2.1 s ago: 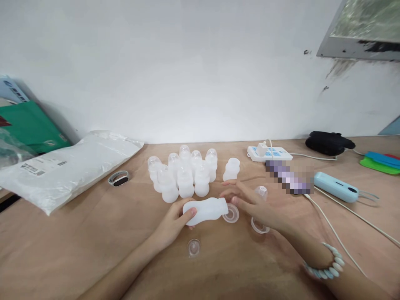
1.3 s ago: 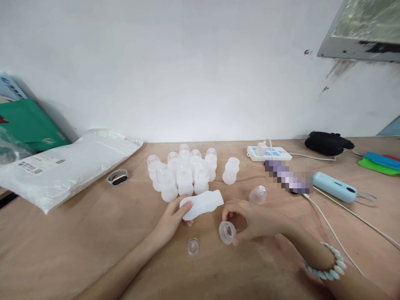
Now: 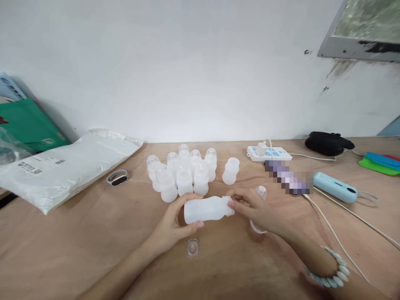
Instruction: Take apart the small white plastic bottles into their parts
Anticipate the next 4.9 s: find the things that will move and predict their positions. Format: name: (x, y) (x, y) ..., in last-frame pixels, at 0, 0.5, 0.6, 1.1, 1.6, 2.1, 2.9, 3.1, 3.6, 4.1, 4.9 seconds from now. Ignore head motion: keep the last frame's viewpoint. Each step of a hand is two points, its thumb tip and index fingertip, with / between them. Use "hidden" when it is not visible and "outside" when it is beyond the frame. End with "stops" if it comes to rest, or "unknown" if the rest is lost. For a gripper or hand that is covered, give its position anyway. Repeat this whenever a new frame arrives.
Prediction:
white plastic bottle: (205, 209) (204, 210) (203, 208) (202, 206) (209, 215) (200, 203) (203, 211) (203, 211) (217, 195) (214, 180) (215, 178)
clear screw collar with nipple: (229, 206) (227, 208) (225, 204) (225, 202) (231, 208) (221, 193) (225, 201) (225, 202) (232, 181) (217, 167) (217, 166)
clear dome cap: (261, 192) (261, 192) (261, 192) (261, 192) (261, 192) (251, 194) (236, 198) (234, 199) (240, 175) (219, 163) (218, 160)
left hand: (203, 219)/(203, 202) (200, 204)/(200, 213) (195, 198)/(202, 211) (199, 206)/(199, 204) (205, 230)/(206, 207) (198, 215)/(194, 197) (201, 221)/(198, 202) (200, 223)/(198, 203) (205, 223)/(197, 191) (197, 211)/(200, 209) (199, 212)/(202, 213)
right hand: (224, 203)/(226, 210) (228, 212)/(224, 181) (227, 220)/(222, 186) (223, 208)/(223, 199) (224, 203)/(228, 204) (245, 179)/(251, 178) (232, 202)/(225, 192) (229, 206)/(222, 193) (236, 181)/(233, 170) (218, 169)/(212, 157) (234, 171)/(232, 161)

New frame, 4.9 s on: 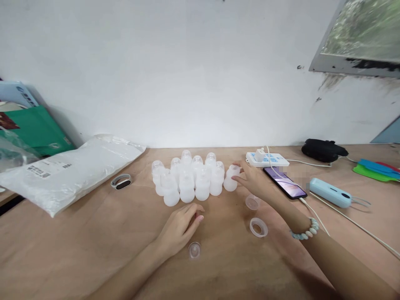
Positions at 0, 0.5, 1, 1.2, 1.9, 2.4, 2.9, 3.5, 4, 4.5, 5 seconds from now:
white plastic bottle: (232, 178) (226, 201) (226, 200) (226, 200) (226, 200) (226, 200) (226, 200) (226, 200) (223, 204) (211, 222) (202, 214)
clear screw collar ring: (259, 227) (259, 227) (255, 226) (236, 234) (209, 239) (207, 238) (210, 240) (213, 240) (226, 194) (220, 202) (223, 204)
clear silicone nipple: (195, 250) (195, 248) (205, 240) (208, 239) (209, 238) (206, 238) (210, 240) (214, 238) (228, 188) (224, 197) (230, 201)
left hand: (201, 215)/(204, 217) (203, 278)/(204, 250) (215, 257)/(209, 244) (216, 256)/(211, 240) (212, 262)/(213, 225) (216, 261)/(210, 239) (217, 266)/(210, 242) (214, 275)/(215, 210) (213, 243)/(213, 208) (213, 239)/(213, 220) (195, 201)/(204, 210)
right hand: (234, 176)/(232, 166) (228, 202)/(227, 187) (263, 226)/(254, 225) (246, 242)/(231, 235) (215, 254)/(209, 234) (211, 236)/(209, 244) (215, 231)/(211, 244) (216, 247)/(212, 237) (225, 200)/(223, 189) (221, 211)/(217, 198) (224, 214)/(220, 196)

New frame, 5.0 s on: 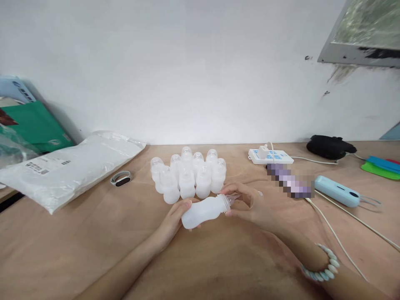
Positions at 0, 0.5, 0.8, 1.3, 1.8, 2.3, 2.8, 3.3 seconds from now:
clear dome cap: (258, 194) (258, 194) (258, 194) (258, 194) (258, 194) (258, 194) (247, 183) (234, 198)
clear silicone nipple: (231, 199) (234, 203) (232, 204) (232, 204) (236, 207) (232, 197) (230, 195) (231, 199)
left hand: (194, 199)/(204, 208) (202, 209)/(203, 206) (201, 207)/(203, 209) (201, 205)/(204, 210) (201, 208)/(207, 210) (200, 203)/(202, 203) (200, 203)/(201, 204) (200, 207)/(199, 214)
right hand: (225, 213)/(221, 194) (228, 204)/(221, 186) (227, 207)/(226, 203) (225, 214)/(223, 203) (226, 216)/(226, 205) (242, 182)/(242, 177) (240, 188)/(237, 177) (222, 210)/(220, 196)

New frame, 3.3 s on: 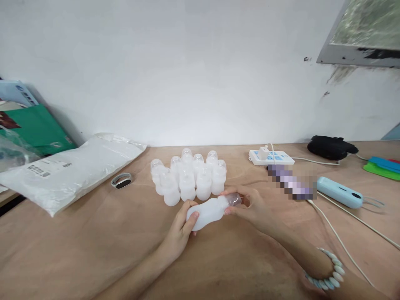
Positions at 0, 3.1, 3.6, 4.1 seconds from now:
white plastic bottle: (206, 213) (228, 176) stops
clear dome cap: (233, 200) (230, 161) stops
clear screw collar ring: (224, 204) (229, 166) stops
right hand: (222, 212)/(220, 198) (236, 181)/(231, 179) (237, 189)/(246, 200) (232, 191)/(231, 185)

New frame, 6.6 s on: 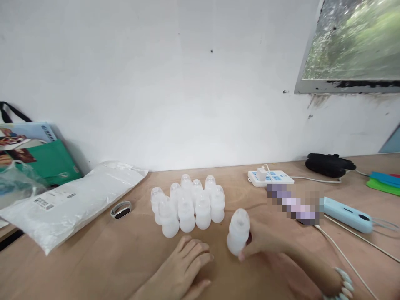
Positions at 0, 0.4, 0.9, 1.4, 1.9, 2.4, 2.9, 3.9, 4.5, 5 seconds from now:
white plastic bottle: hidden (207, 264) (202, 264) (204, 262) (199, 261) (201, 263) (201, 261) (200, 261) (204, 262) (199, 270)
clear dome cap: hidden (236, 255) (232, 246) (230, 241) (249, 211) (244, 221) (238, 234) (247, 215) stops
clear screw collar ring: hidden (225, 258) (223, 251) (223, 247) (217, 244) (219, 248) (218, 243) (217, 243) (222, 251) (220, 254)
clear silicone nipple: hidden (234, 256) (231, 248) (230, 241) (225, 238) (227, 242) (225, 237) (225, 236) (229, 245) (228, 244)
left hand: (206, 276)/(214, 261) (209, 280)/(213, 243) (211, 278)/(211, 255) (213, 269)/(211, 255) (205, 265)/(207, 250) (207, 273)/(209, 253) (207, 266)/(209, 251) (206, 266)/(208, 249) (214, 276)/(214, 257) (207, 271)/(209, 261)

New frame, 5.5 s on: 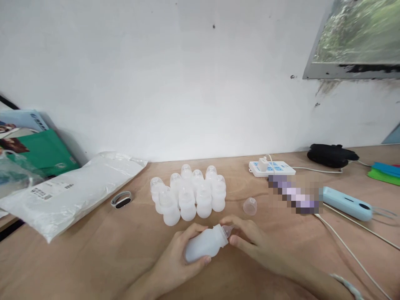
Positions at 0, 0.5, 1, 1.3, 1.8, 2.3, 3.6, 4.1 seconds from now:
white plastic bottle: (204, 245) (203, 239) (202, 232) (202, 221) stops
clear screw collar ring: (221, 235) (231, 223) (230, 218) (227, 224) (215, 254) (214, 258) (231, 225) (235, 228)
clear silicone nipple: (227, 231) (239, 221) (237, 217) (235, 222) (225, 252) (220, 257) (215, 251) (213, 257)
left hand: (211, 258)/(211, 235) (207, 252)/(207, 227) (206, 244)/(204, 222) (196, 232)/(189, 208) (212, 267)/(210, 247) (220, 257)/(217, 272) (215, 254)/(206, 264) (202, 258)/(203, 269)
right hand: (226, 245)/(218, 222) (230, 234)/(225, 217) (231, 227)/(225, 211) (229, 232)/(224, 216) (220, 268)/(221, 253) (223, 267)/(217, 266) (233, 236)/(227, 219) (232, 234)/(225, 221)

